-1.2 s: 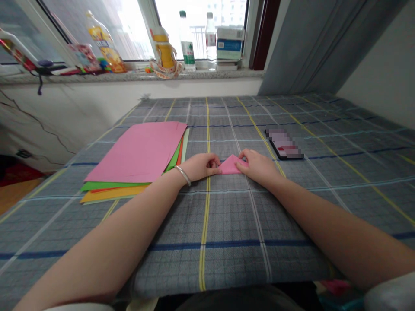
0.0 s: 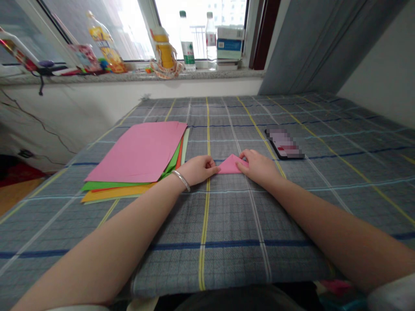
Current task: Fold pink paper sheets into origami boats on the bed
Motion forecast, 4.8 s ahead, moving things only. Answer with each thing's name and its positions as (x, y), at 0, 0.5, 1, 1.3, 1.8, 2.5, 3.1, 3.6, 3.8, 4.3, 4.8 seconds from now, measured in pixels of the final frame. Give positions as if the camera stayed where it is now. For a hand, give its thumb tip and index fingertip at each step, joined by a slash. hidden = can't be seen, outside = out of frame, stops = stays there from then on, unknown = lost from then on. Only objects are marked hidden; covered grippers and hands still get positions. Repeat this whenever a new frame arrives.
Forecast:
folded pink paper: (230, 166) (230, 166) (231, 166) (235, 166) (238, 164) stops
left hand: (219, 170)/(212, 173) (217, 170)/(213, 171) (215, 166)/(224, 154) (231, 172)/(235, 159) (236, 168)/(236, 156) (237, 169)/(236, 156) (238, 168)/(237, 155) stops
right hand: (238, 163)/(240, 160) (238, 162)/(241, 160) (238, 162)/(241, 160) (238, 161)/(241, 160) (239, 162)/(241, 161) (243, 171)/(249, 165) (249, 169)/(257, 172) (248, 169)/(258, 173) (248, 169)/(259, 173) (251, 171)/(262, 175) (260, 171)/(263, 172)

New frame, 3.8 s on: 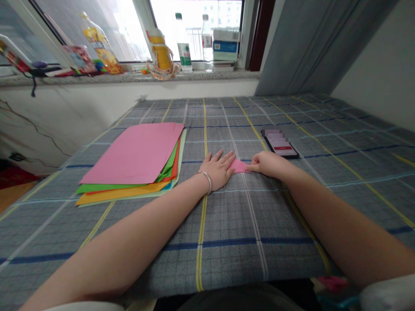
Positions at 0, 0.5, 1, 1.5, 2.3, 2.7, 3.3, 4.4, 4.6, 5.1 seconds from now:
folded pink paper: (238, 166) (238, 165) (238, 165) (234, 164) (231, 166) (231, 166) (230, 163) (232, 157) stops
right hand: (245, 169)/(256, 172) (248, 171)/(259, 175) (256, 171)/(260, 172) (237, 170)/(241, 169) (248, 172)/(255, 170) (255, 173)/(256, 170) (238, 169)/(235, 168) (245, 159)/(244, 161) (249, 157)/(249, 158) (240, 163)/(238, 157)

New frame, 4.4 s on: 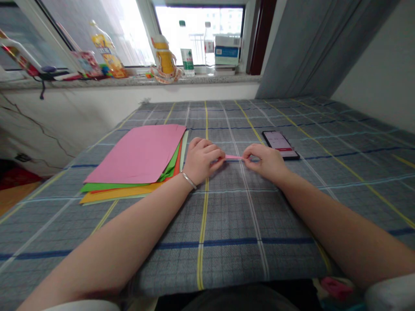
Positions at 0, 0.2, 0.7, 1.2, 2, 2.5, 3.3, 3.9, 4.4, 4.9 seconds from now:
folded pink paper: (233, 158) (233, 155) (232, 155) (234, 161) (238, 157) (238, 157) (235, 147) (236, 156) (236, 156) (232, 144)
left hand: (225, 158)/(223, 159) (223, 157)/(220, 158) (226, 160)/(224, 160) (232, 165)/(229, 166) (222, 159)/(221, 160) (221, 158)/(220, 159) (209, 148)/(212, 147) (228, 161)/(226, 157) (225, 157)/(226, 158) (209, 145)/(212, 143)
right hand: (246, 160)/(245, 162) (250, 158)/(250, 159) (241, 164)/(240, 158) (241, 163)/(240, 165) (254, 158)/(254, 159) (255, 158)/(255, 158) (263, 152)/(262, 152) (246, 158)/(247, 161) (247, 158)/(247, 161) (256, 152)/(257, 150)

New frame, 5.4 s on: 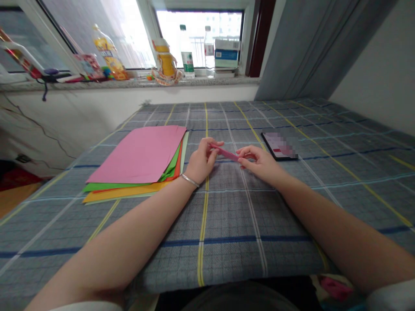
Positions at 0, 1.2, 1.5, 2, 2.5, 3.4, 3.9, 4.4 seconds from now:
folded pink paper: (228, 155) (228, 155) (229, 155) (230, 155) (235, 160) (234, 161) (233, 165) (234, 168)
left hand: (218, 151)/(219, 143) (233, 159)/(227, 146) (234, 160)/(228, 146) (236, 161)/(231, 144) (232, 165)/(235, 144) (228, 160)/(234, 147) (223, 165)/(229, 155) (224, 167)/(235, 157)
right hand: (238, 159)/(239, 159) (230, 164)/(232, 157) (230, 165)/(231, 155) (233, 165)/(230, 151) (238, 159)/(232, 152) (239, 158)/(229, 152) (243, 162)/(232, 156) (244, 164)/(233, 158)

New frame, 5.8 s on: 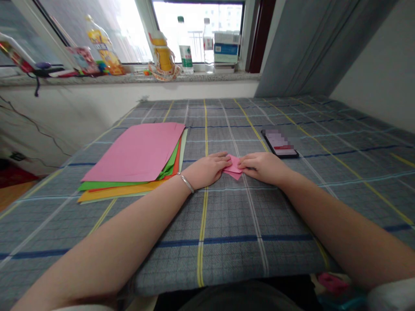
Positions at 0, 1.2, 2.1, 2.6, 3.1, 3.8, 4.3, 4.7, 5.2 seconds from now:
folded pink paper: (234, 167) (237, 167) (235, 165) (234, 165) (233, 153) (233, 145) (230, 149) stops
left hand: (222, 171)/(233, 165) (234, 171)/(234, 158) (234, 173)/(224, 174) (226, 164)/(222, 149) (235, 161)/(232, 162) (236, 164)/(236, 163) (235, 160)/(235, 165) (232, 157)/(230, 162) (224, 149)/(226, 151)
right hand: (242, 170)/(237, 171) (233, 177)/(232, 158) (233, 176)/(246, 171) (237, 169)/(245, 164) (236, 156)/(241, 157) (235, 156)/(235, 157) (234, 160)/(234, 160) (237, 159)/(239, 162) (234, 162)/(235, 165)

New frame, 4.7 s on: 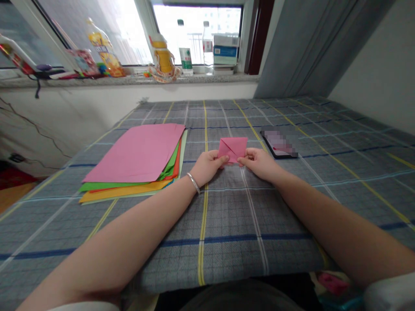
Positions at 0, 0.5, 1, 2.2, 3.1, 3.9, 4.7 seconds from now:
left hand: (232, 157)/(230, 163) (224, 150)/(226, 152) (224, 148)/(220, 148) (233, 159)/(235, 153) (221, 160)/(228, 155) (219, 156)/(225, 151) (226, 151)/(228, 148)
right hand: (237, 160)/(239, 163) (234, 163)/(235, 165) (236, 161)/(242, 164) (243, 155)/(245, 158) (247, 157)/(246, 162) (245, 153)/(247, 155) (242, 152)/(241, 149)

